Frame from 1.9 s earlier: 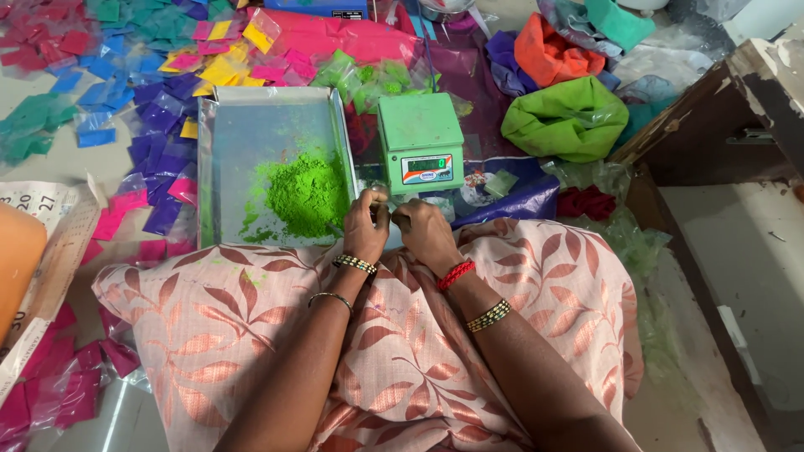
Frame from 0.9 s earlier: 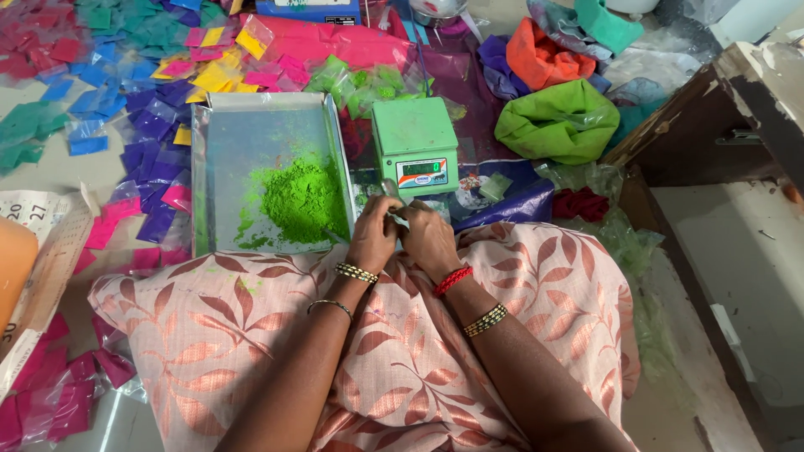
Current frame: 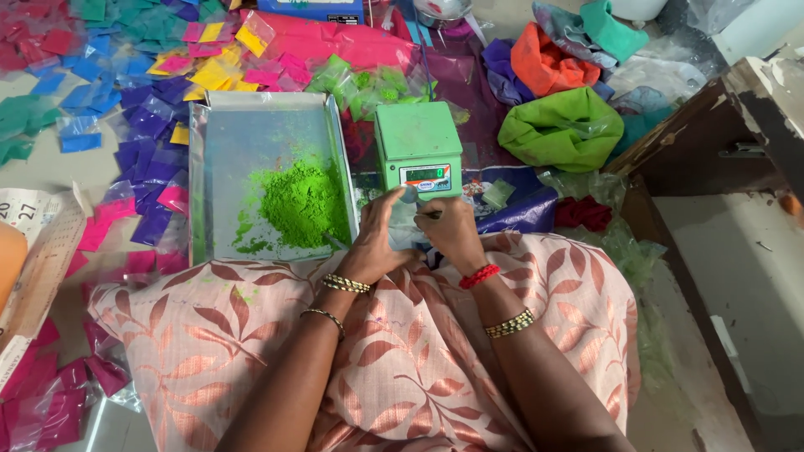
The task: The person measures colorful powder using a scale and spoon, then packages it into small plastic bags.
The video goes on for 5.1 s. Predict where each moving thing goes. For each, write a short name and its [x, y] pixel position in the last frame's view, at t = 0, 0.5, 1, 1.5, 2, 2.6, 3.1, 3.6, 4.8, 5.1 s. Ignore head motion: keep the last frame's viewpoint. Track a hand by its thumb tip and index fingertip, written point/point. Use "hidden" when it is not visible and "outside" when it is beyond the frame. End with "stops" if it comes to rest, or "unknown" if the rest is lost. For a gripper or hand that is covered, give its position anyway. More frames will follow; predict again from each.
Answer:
metal spoon: [421, 205] [407, 190] [350, 205] [343, 218] [347, 194] [337, 173] [337, 174] [342, 173] [320, 176] [332, 157]
small clear plastic bag: [404, 223] [393, 210] [275, 165] [282, 181] [287, 197] [295, 199] [299, 198] [304, 200] [305, 191] [302, 189]
left hand: [419, 252]/[401, 188] [408, 230]/[392, 192] [299, 172]/[269, 142] [304, 188]/[277, 161] [308, 211]/[283, 182] [314, 218]/[294, 186] [317, 216]/[300, 183] [320, 222]/[304, 185] [324, 210]/[305, 176] [321, 205]/[303, 171]
right hand: [418, 217]/[419, 215] [404, 204]/[404, 209] [365, 202]/[360, 205] [349, 214]/[345, 214] [364, 188]/[358, 186] [362, 163]/[353, 162] [361, 164]/[353, 165] [363, 165]/[354, 165] [347, 185]/[326, 168] [352, 167]/[345, 155]

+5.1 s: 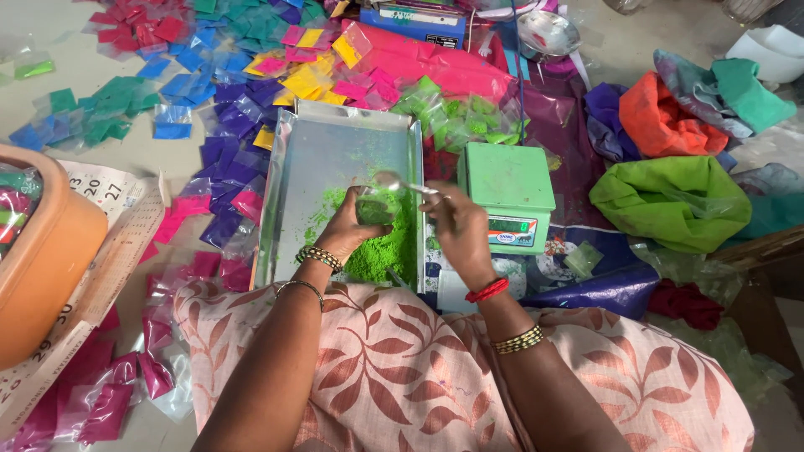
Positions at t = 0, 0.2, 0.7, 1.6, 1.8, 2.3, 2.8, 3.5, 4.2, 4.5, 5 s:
metal spoon: [415, 187] [410, 187] [369, 197] [387, 192] [387, 191] [381, 189] [383, 168] [389, 167] [382, 187] [393, 195] [441, 168]
small clear plastic bag: [374, 210] [374, 209] [371, 213] [385, 216] [385, 214] [387, 213] [391, 215] [395, 209] [389, 214] [390, 215] [395, 228]
left hand: [390, 229]/[378, 191] [391, 228]/[372, 187] [398, 228]/[377, 186] [406, 230]/[388, 194] [408, 230]/[390, 190] [408, 233]/[394, 188] [376, 199]/[382, 200] [372, 198]/[381, 199] [372, 197]/[374, 200] [375, 198]/[379, 192] [383, 209]/[387, 211]
right hand: [433, 200]/[428, 186] [434, 195]/[430, 195] [394, 194]/[393, 198] [412, 195]/[411, 195] [412, 197]/[411, 199] [404, 194]/[407, 197] [411, 174]/[412, 183] [416, 173]/[416, 181] [407, 191]/[410, 196] [415, 198]/[415, 201] [460, 188]/[444, 177]

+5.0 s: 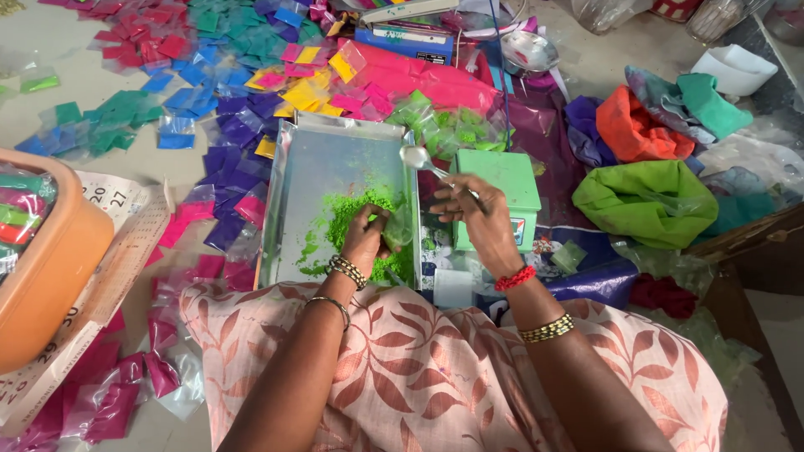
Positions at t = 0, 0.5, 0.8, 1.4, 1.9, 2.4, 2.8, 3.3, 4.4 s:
metal spoon: [440, 173] [422, 209] [473, 167] [530, 170] [590, 157] [531, 169] [502, 160] [544, 188] [500, 189]
small clear plastic bag: [397, 230] [418, 239] [466, 195] [509, 193] [514, 195] [504, 190] [476, 174] stops
left hand: [385, 214]/[388, 215] [414, 225]/[416, 232] [420, 249]/[421, 249] [437, 278]/[433, 257] [441, 273]/[436, 271] [436, 274]/[435, 269] [430, 275]/[432, 274] [429, 271]/[428, 275] [442, 272]/[436, 277]
right hand: [458, 191]/[443, 181] [433, 228]/[425, 219] [481, 189]/[476, 177] [523, 185]/[523, 175] [585, 166]/[580, 161] [512, 186]/[522, 173] [486, 183]/[495, 163] [565, 185]/[557, 182] [515, 196]/[509, 189]

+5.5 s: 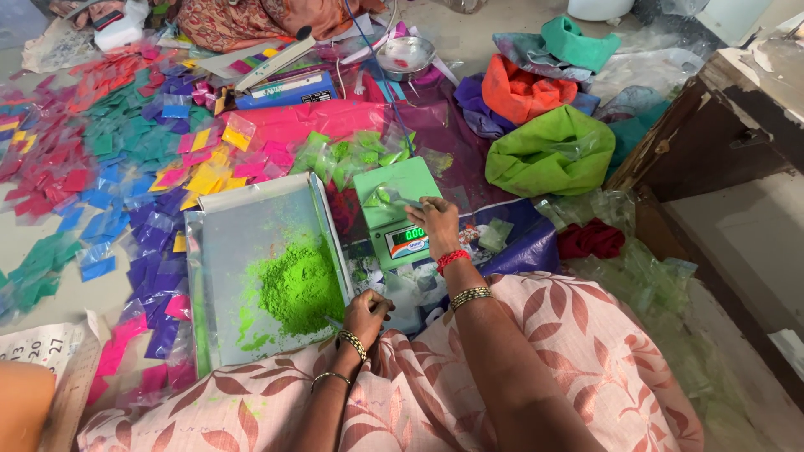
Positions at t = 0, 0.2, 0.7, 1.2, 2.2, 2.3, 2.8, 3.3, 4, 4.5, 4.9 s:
metal spoon: [410, 202] [414, 201] [423, 197] [336, 242] [403, 203] [404, 203] [405, 201] [352, 234] [383, 169] [356, 147] [327, 110]
small clear plastic bag: [378, 197] [378, 197] [378, 197] [378, 197] [378, 197] [378, 197] [378, 197] [378, 197] [378, 197] [366, 175] [345, 153]
left hand: [389, 301]/[386, 307] [388, 299]/[385, 305] [388, 295]/[386, 301] [392, 297]/[390, 299] [398, 294]/[401, 296] [398, 294]/[400, 296] [395, 291]/[394, 295] [398, 292]/[397, 297] [405, 289]/[401, 296] stops
right hand: [427, 201]/[419, 199] [433, 202]/[426, 200] [449, 200]/[441, 197] [374, 253]/[349, 241] [423, 207]/[416, 200] [426, 206]/[418, 201] [428, 208]/[420, 201] [376, 233]/[366, 222] [394, 191]/[389, 174] [371, 157]/[361, 150] [339, 119]/[330, 115]

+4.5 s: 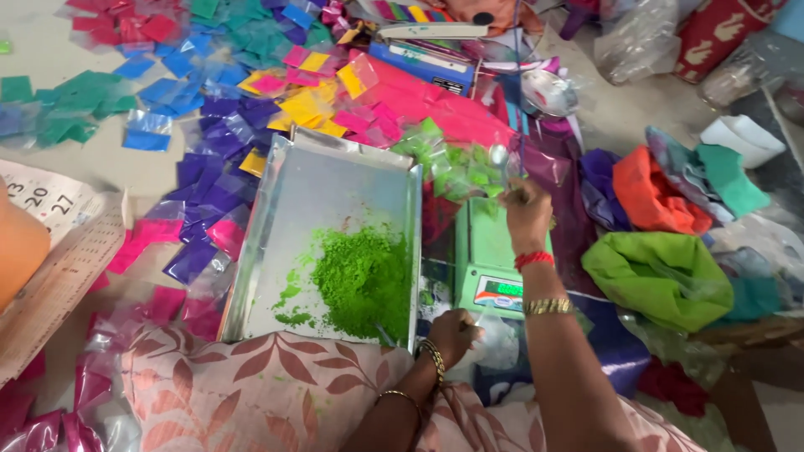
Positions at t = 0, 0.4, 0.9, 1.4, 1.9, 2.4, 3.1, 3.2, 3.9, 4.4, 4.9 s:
metal spoon: [505, 175] [488, 121] [550, 194] [555, 307] [523, 334] [487, 338] [492, 332] [498, 327] [488, 313] [451, 287] [425, 265]
small clear plastic bag: [487, 201] [471, 165] hidden hidden hidden hidden hidden hidden hidden hidden hidden
small clear plastic bag: [484, 334] [487, 334] [485, 328] [495, 337] [506, 330] [477, 349] [474, 343] [478, 346] [475, 340] [439, 302] [364, 248]
left hand: [481, 328]/[473, 333] [482, 333]/[471, 334] [481, 310]/[478, 315] [474, 314]/[475, 321] [482, 337]/[476, 325] [479, 348]/[482, 339] [460, 345]/[470, 325] [455, 346]/[470, 324] [491, 382]/[488, 296] [444, 322]/[435, 280] [386, 262]/[360, 237]
right hand: [514, 192]/[508, 180] [495, 135]/[489, 126] [560, 233]/[554, 215] [543, 326]/[548, 313] [522, 347]/[522, 349] [485, 358]/[485, 355] [487, 351]/[488, 350] [494, 348]/[494, 344] [475, 323]/[472, 326] [453, 297]/[454, 296] [438, 274]/[430, 264]

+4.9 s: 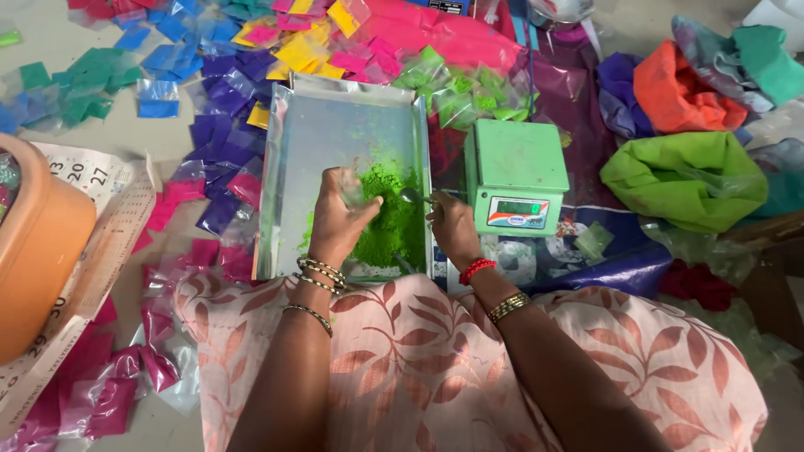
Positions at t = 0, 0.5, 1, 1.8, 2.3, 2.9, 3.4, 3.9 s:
metal spoon: [425, 200] [413, 220] [434, 194] [418, 198] [420, 196] [422, 199] [419, 203] [407, 206]
small clear plastic bag: [356, 187] [360, 202] [367, 209] [377, 210] stops
left hand: [380, 199]/[351, 178] [381, 207]/[353, 182] [376, 225]/[356, 192] [381, 232]/[359, 192] [381, 235]/[363, 194] [382, 235]/[364, 191] [385, 237]/[368, 193] [384, 229]/[368, 188]
right hand: [438, 206]/[430, 198] [426, 220]/[419, 217] [456, 195]/[447, 190] [446, 196]/[437, 192] [448, 194]/[437, 190] [448, 198]/[437, 194] [440, 202]/[431, 198] [428, 211]/[419, 201]

